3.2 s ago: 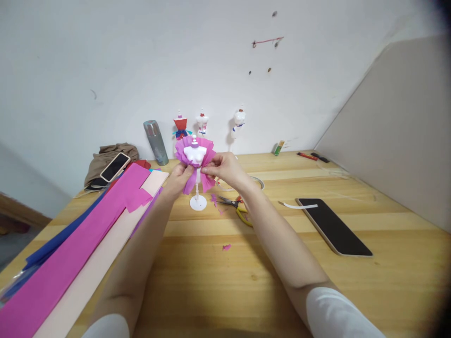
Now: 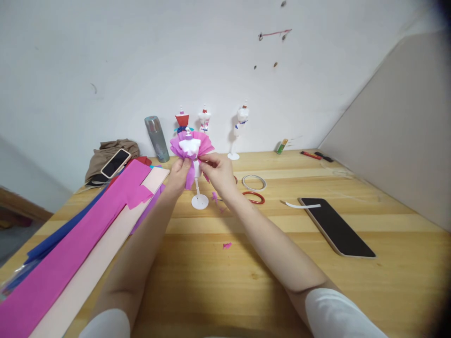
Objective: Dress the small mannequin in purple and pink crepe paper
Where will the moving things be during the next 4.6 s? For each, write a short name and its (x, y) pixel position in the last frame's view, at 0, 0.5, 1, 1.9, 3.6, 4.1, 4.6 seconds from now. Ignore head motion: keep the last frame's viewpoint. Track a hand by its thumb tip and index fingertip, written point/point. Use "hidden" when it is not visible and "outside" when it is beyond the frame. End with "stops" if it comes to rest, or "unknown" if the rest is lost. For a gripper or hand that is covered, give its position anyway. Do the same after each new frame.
pale pink crepe paper sheet: (107, 250) (107, 250) (107, 250) (107, 250) (107, 250) (90, 268) (86, 275)
left hand: (192, 155)/(192, 162) (189, 154)/(191, 162) (192, 158)/(194, 163) (190, 159)/(195, 157) (170, 189)/(161, 190) (167, 192)/(163, 192) (166, 187)/(165, 189)

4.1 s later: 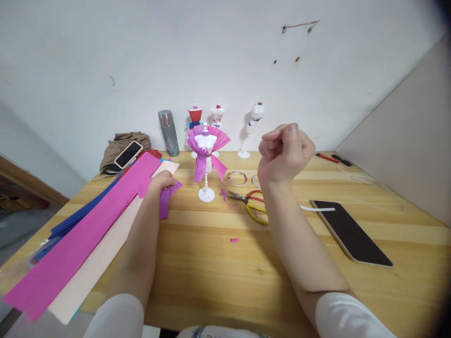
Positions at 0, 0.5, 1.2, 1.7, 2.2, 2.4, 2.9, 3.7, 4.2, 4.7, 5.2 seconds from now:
pale pink crepe paper sheet: (107, 246) (104, 252) (100, 250) (131, 181) (144, 194) (147, 187) (139, 136) (275, 141) (288, 167) (234, 213) (238, 223)
left hand: (175, 185)/(172, 184) (175, 180)/(174, 182) (162, 174)/(159, 176) (142, 154)/(140, 156) (159, 159)/(158, 165) (157, 153)/(159, 160) (143, 143)/(143, 148) (203, 169)/(202, 163) (197, 190)/(182, 197) (200, 198)/(190, 200) (226, 209)/(225, 212)
right hand: (303, 117)/(262, 138) (275, 133)/(249, 152) (271, 138)/(247, 155) (248, 146)/(233, 165) (234, 153)/(222, 169) (228, 155)/(219, 172) unknown

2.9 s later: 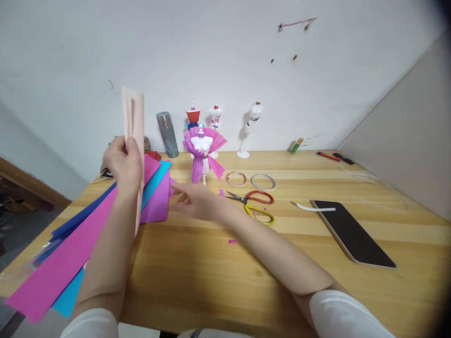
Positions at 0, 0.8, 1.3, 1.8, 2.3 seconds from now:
pale pink crepe paper sheet: (135, 141) (249, 147) (238, 170) (214, 211) (220, 221)
left hand: (140, 146)/(142, 151) (198, 173)/(198, 165) (194, 193)/(179, 199) (198, 200)/(188, 202) (225, 211)/(224, 214)

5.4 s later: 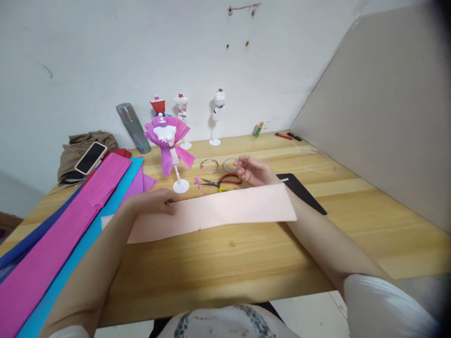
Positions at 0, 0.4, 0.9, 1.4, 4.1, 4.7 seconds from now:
pale pink crepe paper sheet: (208, 210) (197, 221) (197, 202) hidden (202, 235) (205, 247)
scissors with red and yellow handles: (222, 184) (222, 184) (222, 184) (222, 184) (240, 153) (221, 190)
left hand: (170, 211)/(170, 213) (159, 218)/(156, 216) (140, 197)/(130, 209) unknown
right hand: (243, 160)/(236, 162) (225, 183)/(225, 182) (212, 209)/(206, 215) (201, 211)/(193, 202) (246, 156)/(239, 144) (231, 188)/(219, 183)

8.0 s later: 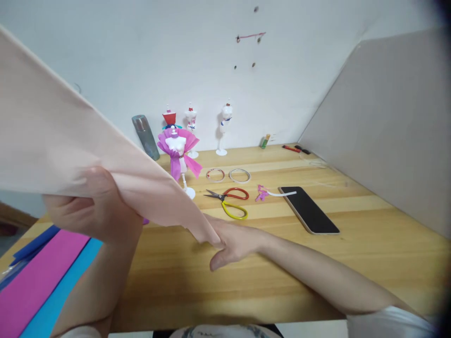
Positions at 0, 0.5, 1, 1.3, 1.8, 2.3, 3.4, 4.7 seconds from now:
pale pink crepe paper sheet: (95, 155) (129, 188) (186, 229) (190, 232) (188, 242) (187, 233) (189, 228) (181, 226)
scissors with red and yellow handles: (228, 200) (228, 200) (228, 200) (228, 200) (228, 200) (222, 203) (225, 190) (239, 193)
right hand: (205, 267)/(179, 225) (236, 210)/(232, 207) (237, 216)/(239, 217) (235, 213)/(234, 215) unknown

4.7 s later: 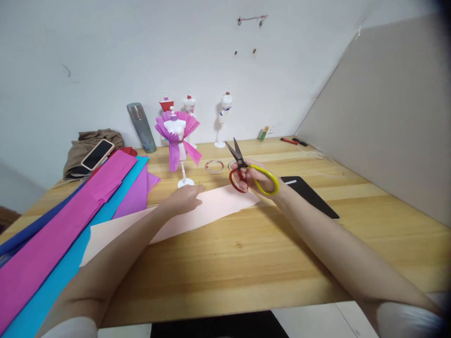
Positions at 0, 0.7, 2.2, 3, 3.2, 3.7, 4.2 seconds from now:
pale pink crepe paper sheet: (180, 218) (169, 218) (180, 220) (179, 219) (178, 220) (177, 215) hidden
scissors with red and yellow handles: (245, 171) (248, 171) (239, 217) (232, 215) (234, 216) (233, 211) (234, 207)
left hand: (199, 201)/(204, 192) (213, 219)/(209, 218) (200, 207)/(196, 206) (197, 200)/(195, 200) (197, 200)/(199, 196) (199, 196)/(195, 194) unknown
right hand: (245, 169)/(235, 170) (247, 170)/(235, 169) (218, 224)/(242, 233) (211, 217)/(230, 228) (211, 220)/(226, 226) (212, 214)/(229, 223) (222, 205)/(226, 221)

